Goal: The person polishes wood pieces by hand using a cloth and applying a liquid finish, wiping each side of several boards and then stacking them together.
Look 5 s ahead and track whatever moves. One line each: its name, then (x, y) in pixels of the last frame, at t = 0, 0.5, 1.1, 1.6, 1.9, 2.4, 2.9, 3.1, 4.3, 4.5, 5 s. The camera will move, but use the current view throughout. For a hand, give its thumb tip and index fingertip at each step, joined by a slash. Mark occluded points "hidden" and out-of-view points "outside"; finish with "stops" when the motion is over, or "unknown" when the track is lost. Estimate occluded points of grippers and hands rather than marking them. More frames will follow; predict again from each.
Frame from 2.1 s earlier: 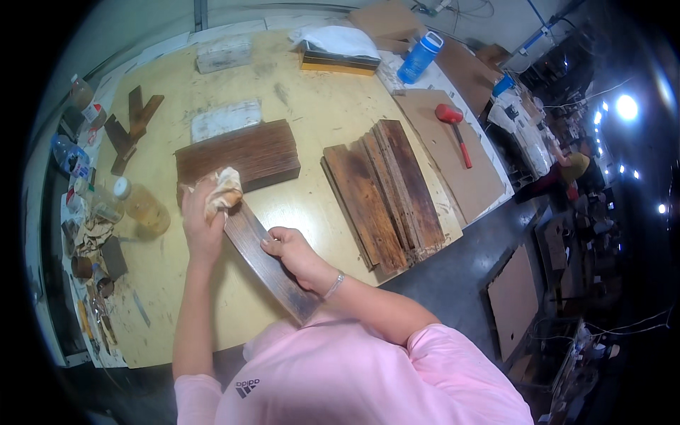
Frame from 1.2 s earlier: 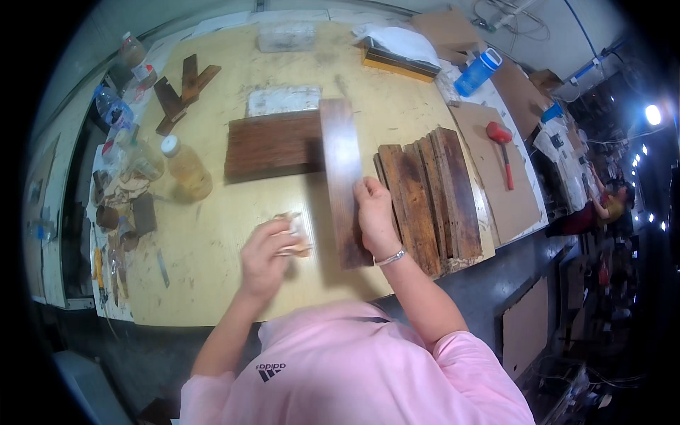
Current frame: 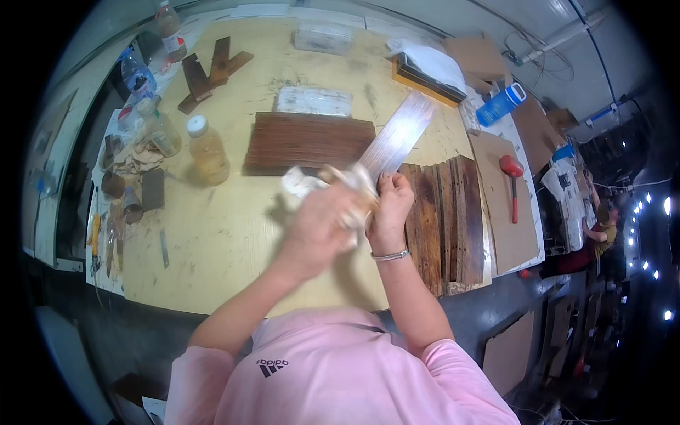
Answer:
golden-brown wooden plank: (380, 159) (379, 162) (371, 173) (373, 175) (355, 197) (329, 271) (315, 279) stops
stained white cloth: (335, 197) (327, 202) (272, 201) stops
thin metal blade: (164, 248) (164, 248) (164, 248) (164, 248) (164, 248) (164, 248) (172, 257) (184, 267) (256, 317) (270, 330) (263, 318)
left hand: (339, 226)/(352, 200) (335, 246)/(350, 226) (326, 240)/(316, 220) (329, 251)/(321, 232) (309, 262)/(307, 242) (166, 245)/(160, 238) (165, 255)/(166, 249) (221, 294)/(223, 284) (261, 323)/(262, 320) (269, 333)/(270, 330) (261, 321)/(264, 317)
right hand: (383, 172)/(378, 176) (390, 174)/(383, 173) (384, 178)/(378, 176) (386, 183)/(381, 179) (357, 206)/(359, 202) (330, 278)/(333, 275) (308, 289)/(313, 288) (284, 285)/(290, 280) (283, 274)/(291, 274) stops

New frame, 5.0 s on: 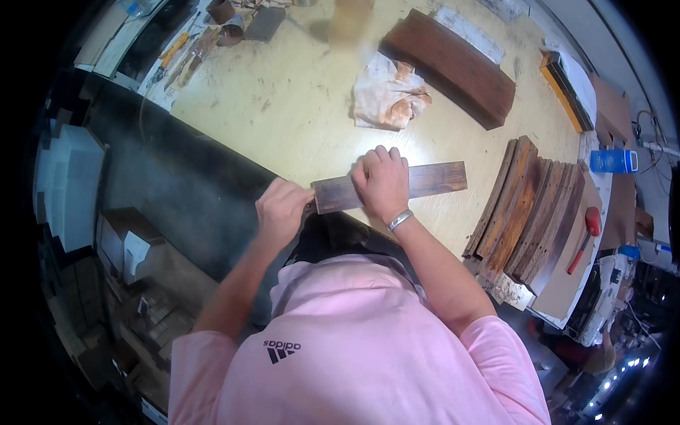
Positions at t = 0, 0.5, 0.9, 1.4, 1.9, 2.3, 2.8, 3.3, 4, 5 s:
golden-brown wooden plank: (391, 186) (391, 187) (393, 172) (407, 116) (419, 101) (431, 107) (426, 112) (425, 113) (429, 111) (406, 91)
thin metal blade: (311, 193) (270, 132) (254, 93) stops
pale yellow wax stick: hidden hidden (190, 67) (194, 62) (338, 57) (348, 65) (326, 52) (332, 66) (340, 88) (224, 69)
left hand: (306, 196)/(313, 194) (265, 141)/(267, 133) (186, 75)/(184, 74) (195, 72)/(190, 60) (306, 81)/(326, 55) (314, 90)/(329, 66) (303, 76)/(318, 54) (302, 85)/(323, 65) (312, 103)/(331, 93) (350, 111)/(359, 114)
right hand: (361, 166)/(367, 168) (373, 211)/(372, 175) (376, 193)/(378, 151) (390, 136)/(391, 93) (404, 119)/(404, 78) (418, 126)/(416, 84) (411, 129)/(412, 90) (408, 129)/(411, 90) (412, 128)/(417, 87) (422, 116)/(447, 80)

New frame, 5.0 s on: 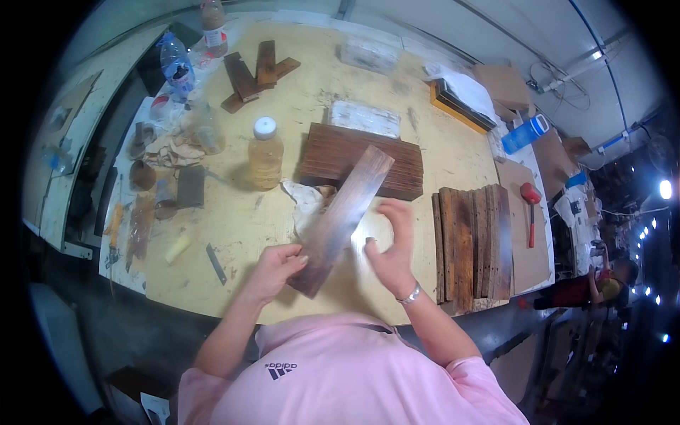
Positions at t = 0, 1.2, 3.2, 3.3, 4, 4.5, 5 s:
golden-brown wooden plank: (340, 221) (436, 217) (393, 253) (394, 253) (465, 241) (458, 255) hidden
stained white cloth: (308, 207) (374, 258) (354, 246) (364, 251) (346, 256) (385, 289) (420, 285)
stack of glossy wooden planks: (473, 245) (473, 245) (473, 245) (473, 245) (473, 245) (473, 245) (458, 248)
left hand: (306, 259)/(314, 257) (354, 275)/(366, 272) (361, 208)/(360, 203) (367, 213)/(365, 210) (342, 243)/(343, 237) (388, 279)/(389, 273) (427, 275)/(424, 261)
right hand: (362, 242)/(371, 207) (447, 214)/(425, 211) (416, 261)/(390, 278) (415, 264)/(392, 279) (452, 271)/(473, 260) (522, 269)/(519, 261) (489, 243)/(464, 241)

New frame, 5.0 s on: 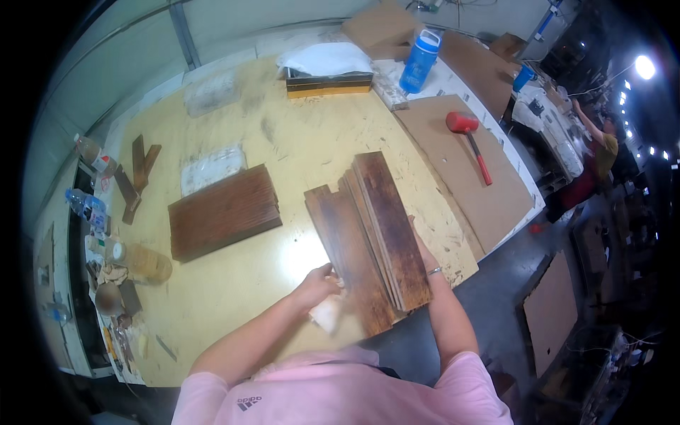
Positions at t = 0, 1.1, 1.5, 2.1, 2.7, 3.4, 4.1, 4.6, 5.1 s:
stained white cloth: (328, 306) (265, 323) (242, 336) (217, 319) (199, 331) stops
yellow air blow gun: (108, 342) (108, 342) (108, 342) (108, 342) (111, 340) (99, 366) (185, 290) (197, 304) (155, 342)
left hand: (336, 290)/(336, 272) (263, 312)/(263, 294) (246, 335)/(240, 321) (229, 319)/(221, 305) (120, 354)/(115, 349) (110, 364)/(102, 361) (209, 301)/(197, 298) (210, 313)/(196, 306) (172, 345)/(160, 343)
right hand: (409, 216)/(384, 224) (329, 194)/(329, 137) (248, 247)/(233, 209) (255, 238)/(242, 194) (266, 233)/(248, 187) (252, 238)/(242, 191) (229, 232)/(232, 194) (229, 232)/(231, 193) (249, 241)/(246, 229)

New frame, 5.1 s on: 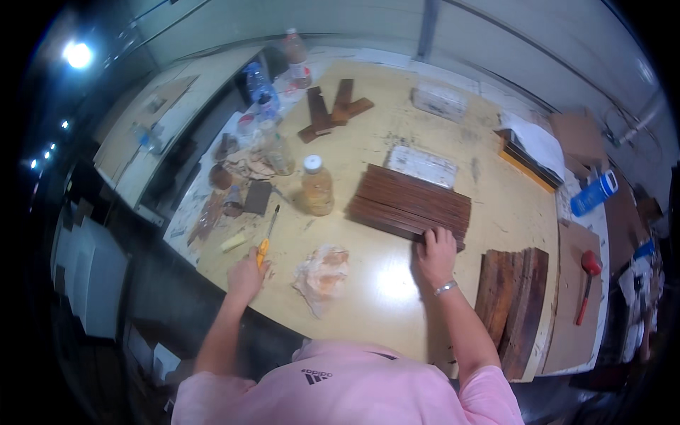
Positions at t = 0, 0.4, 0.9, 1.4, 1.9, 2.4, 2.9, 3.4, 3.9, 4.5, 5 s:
stained white cloth: (322, 276) (322, 276) (321, 267) (331, 226) (341, 260) (340, 282) (406, 331) (402, 316) (401, 285) (361, 257) (373, 276)
yellow air blow gun: (262, 250) (272, 230) (274, 247) stops
dark brown wooden plank: (404, 226) (407, 226) (400, 265) (399, 277) (401, 293) (400, 305) (409, 265) (422, 259) (396, 271) (411, 301) (435, 309)
left hand: (271, 263)/(258, 251) (278, 247)/(263, 232) (338, 277)/(343, 266) (344, 218)/(354, 204) (356, 248)/(359, 221) (363, 263)/(365, 249) (421, 323)/(435, 305) (407, 325)/(423, 313) (400, 271)/(413, 245) (360, 240)/(366, 231) (364, 258)/(367, 244)
right hand: (422, 245)/(429, 235) (429, 244)/(432, 234) (422, 281)/(424, 280) (427, 309)/(426, 304) (433, 330)/(434, 323) (435, 336)/(436, 329) (430, 301)/(405, 297) (439, 266)/(411, 264) (421, 284)/(395, 288) (435, 321)/(411, 330) (452, 330)/(437, 337)

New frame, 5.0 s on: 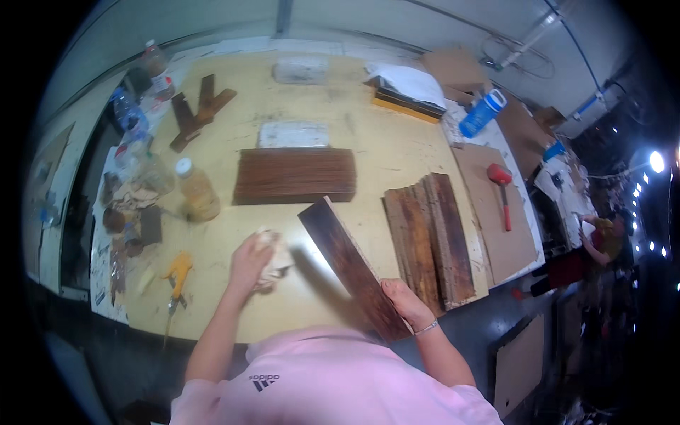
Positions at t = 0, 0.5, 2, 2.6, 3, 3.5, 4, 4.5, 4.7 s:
pale yellow wax stick: (148, 277) (148, 277) (257, 251) (342, 307) (290, 244) (251, 218) (256, 216) (330, 287) (309, 261)
dark brown wooden plank: (353, 268) (324, 272) (296, 283) (303, 234) (307, 248) (322, 254) (306, 243) (314, 251) (314, 260)
left hand: (265, 247)/(263, 233) (181, 265)/(179, 257) (256, 267)/(255, 247) (327, 317)/(337, 304) (284, 266)/(285, 245) (255, 245)/(250, 224) (254, 241)/(251, 222) (313, 302)/(321, 287) (296, 274)/(304, 260)
right hand: (379, 281)/(369, 294) (351, 271)/(334, 288) (312, 278)/(308, 297) (323, 233)/(297, 247) (333, 252)/(312, 269) (348, 255)/(322, 272) (331, 244)/(303, 257) (325, 266)/(317, 252) (327, 269)/(317, 255)

